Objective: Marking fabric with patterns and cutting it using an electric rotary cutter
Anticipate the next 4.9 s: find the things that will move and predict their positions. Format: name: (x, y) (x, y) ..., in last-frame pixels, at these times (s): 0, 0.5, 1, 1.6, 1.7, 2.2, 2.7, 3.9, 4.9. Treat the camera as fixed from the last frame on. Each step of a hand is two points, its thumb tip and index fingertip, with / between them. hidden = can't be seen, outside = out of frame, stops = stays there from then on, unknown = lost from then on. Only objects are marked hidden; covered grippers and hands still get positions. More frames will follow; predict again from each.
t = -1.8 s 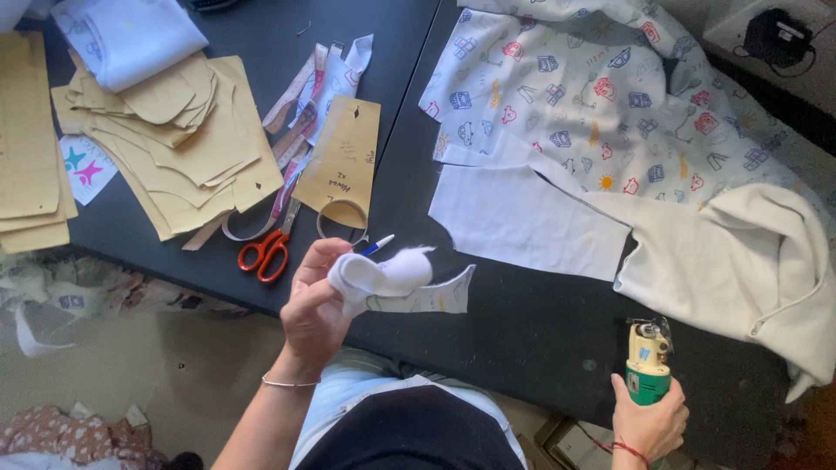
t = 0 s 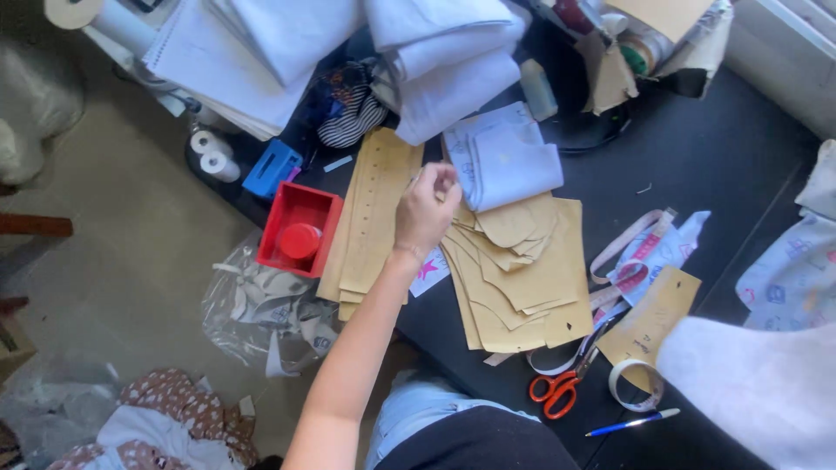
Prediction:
white cut fabric panel: hidden hidden (780, 372) outside outside outside (735, 331) (591, 285) (624, 275)
folded white cut fabric piece: (438, 26) (438, 26) outside (653, 201) (654, 245) (704, 262) (705, 325) (579, 292) (594, 319)
left hand: (458, 187)/(449, 176) (505, 111)/(505, 101) outside (632, 219)/(606, 225) (628, 237)/(606, 246) (661, 353)/(671, 320) (714, 349)/(752, 259) (510, 313)/(499, 289) (548, 288)/(540, 267)

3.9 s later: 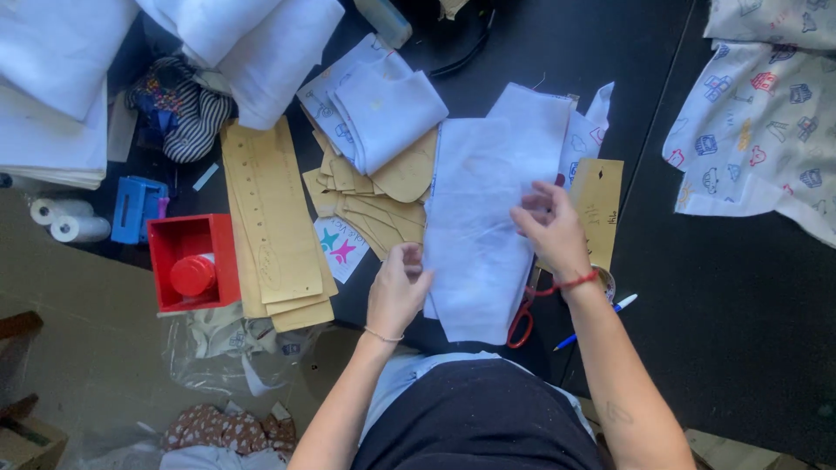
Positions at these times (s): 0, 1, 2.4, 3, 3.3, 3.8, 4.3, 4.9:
large printed white fabric: (764, 124) (764, 124) (764, 124) (764, 124) (764, 124) (764, 124) (764, 124) outside
white cut fabric panel: (494, 222) (514, 206) (511, 218) (531, 135) outside outside hidden hidden
folded white cut fabric piece: (494, 228) (508, 256) (513, 221) (535, 134) outside outside hidden hidden
left hand: (433, 275)/(418, 253) (451, 242)/(442, 220) (497, 288)/(488, 305) (489, 154)/(495, 136) outside outside (752, 262)/(759, 253) outside
right hand: (515, 211)/(535, 188) (567, 171)/(584, 134) (551, 282)/(547, 266) (564, 273)/(547, 261) (580, 276)/(565, 264) (600, 324)/(582, 307) outside outside

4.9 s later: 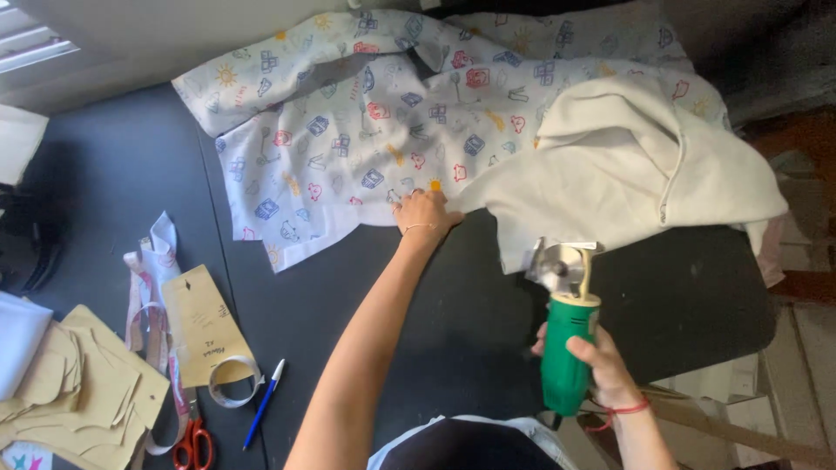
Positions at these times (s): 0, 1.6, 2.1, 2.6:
green electric rotary cutter: (570, 333) hidden hidden (453, 332)
large printed white fabric: (483, 137) (280, 182) stops
narrow printed fabric scrap: (313, 239) outside outside hidden
left hand: (464, 211)/(444, 202) outside outside outside

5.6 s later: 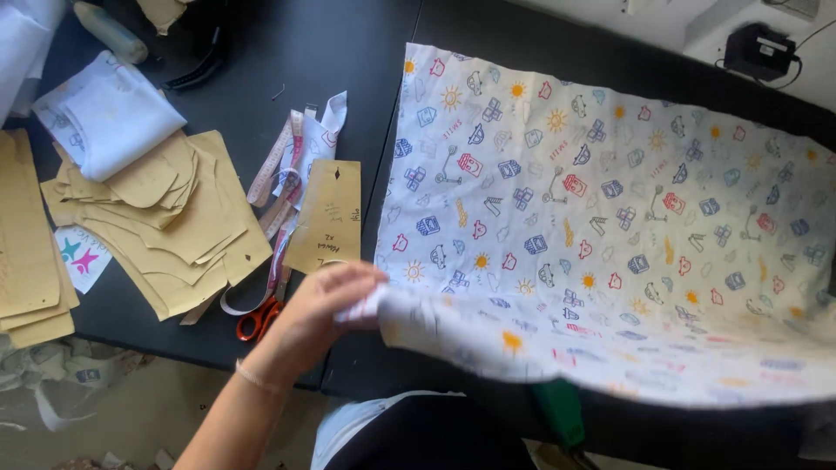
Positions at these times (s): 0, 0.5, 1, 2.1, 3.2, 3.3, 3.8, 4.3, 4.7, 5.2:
green electric rotary cutter: (562, 413) (562, 413) (562, 413) (562, 413) (554, 367) (585, 376) (600, 390) stops
large printed white fabric: (601, 235) (593, 181) (578, 182) (591, 202) (578, 210) stops
blue ballpoint pen: (349, 321) (349, 321) (349, 321) (349, 321) (349, 321) (349, 321) (349, 321) (341, 328) (244, 300) (162, 256)
brown pattern strip with row of holes: (23, 228) (23, 228) (23, 228) (23, 228) (23, 228) (23, 228) (23, 228) (23, 228) outside (117, 265)
left hand: (374, 280)/(389, 274) (455, 96)/(443, 98) (411, 88)/(401, 102) (408, 286)/(388, 270) (475, 324)/(489, 294) (461, 336)/(476, 306) (398, 380)/(405, 369) (30, 348)/(14, 345) outside (69, 374)/(77, 355)

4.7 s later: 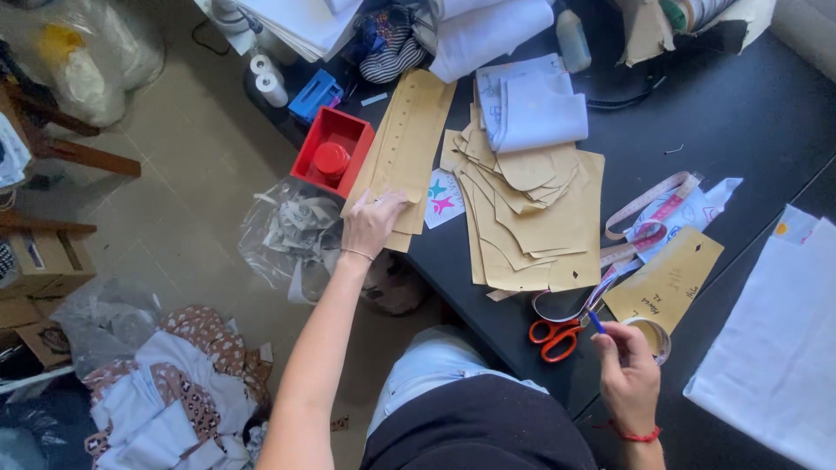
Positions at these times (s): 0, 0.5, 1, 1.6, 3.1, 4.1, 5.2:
blue ballpoint pen: (600, 326) (549, 252) (797, 370) (777, 360) (790, 369) (711, 314) (602, 292)
brown pattern strip with row of holes: (408, 141) (533, 245) (767, 347) (757, 337) (759, 343) (689, 276) (572, 250)
plain brown rectangular pattern strip: hidden hidden hidden hidden (375, 183) (378, 173) (398, 190)
brown pattern strip with small markings: hidden (415, 157) (415, 157) (415, 157) (409, 156) (426, 162) (441, 161)
left hand: (404, 206)/(406, 199) (555, 339)/(565, 327) (632, 386)/(644, 379) (679, 384)/(694, 378) (414, 240)/(375, 215) (387, 213)/(358, 205) (436, 223)/(421, 212)
right hand: (601, 337)/(600, 327) (541, 260)/(549, 233) (798, 373)/(824, 359) (768, 363)/(815, 350) (772, 372)/(798, 346) (677, 312)/(696, 297) (591, 303)/(595, 281)

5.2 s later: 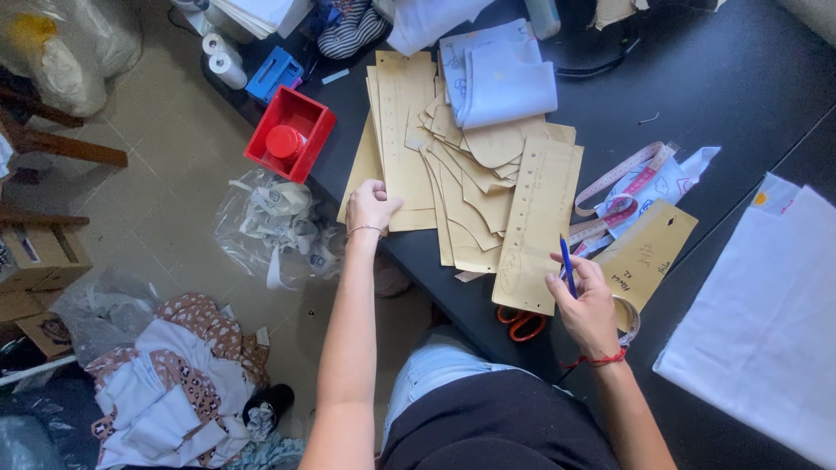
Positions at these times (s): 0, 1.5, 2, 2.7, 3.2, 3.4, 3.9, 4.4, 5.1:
large printed white fabric: (760, 313) (760, 313) (760, 313) (760, 313) (760, 313) (760, 313) (760, 313) outside outside
blue ballpoint pen: (568, 266) (571, 275) (811, 375) (772, 365) (767, 365) (779, 370) outside outside outside
plain brown rectangular pattern strip: (362, 170) (416, 198) (799, 304) (750, 303) (745, 302) (746, 303) (700, 159) (724, 152) (724, 152)
brown pattern strip with small markings: (405, 137) (396, 152) stops
left hand: (402, 202)/(387, 191) (422, 215)/(411, 214) (688, 362)/(687, 331) (671, 371)/(680, 356) (682, 378)/(691, 363) (722, 341)/(713, 298) (695, 175)/(714, 126) (769, 230)/(769, 206) outside
right hand: (551, 278)/(556, 255) (566, 277)/(541, 267) (759, 363)/(786, 347) (737, 363)/(772, 347) (736, 362)/(765, 347) (743, 366)/(763, 353) outside outside outside

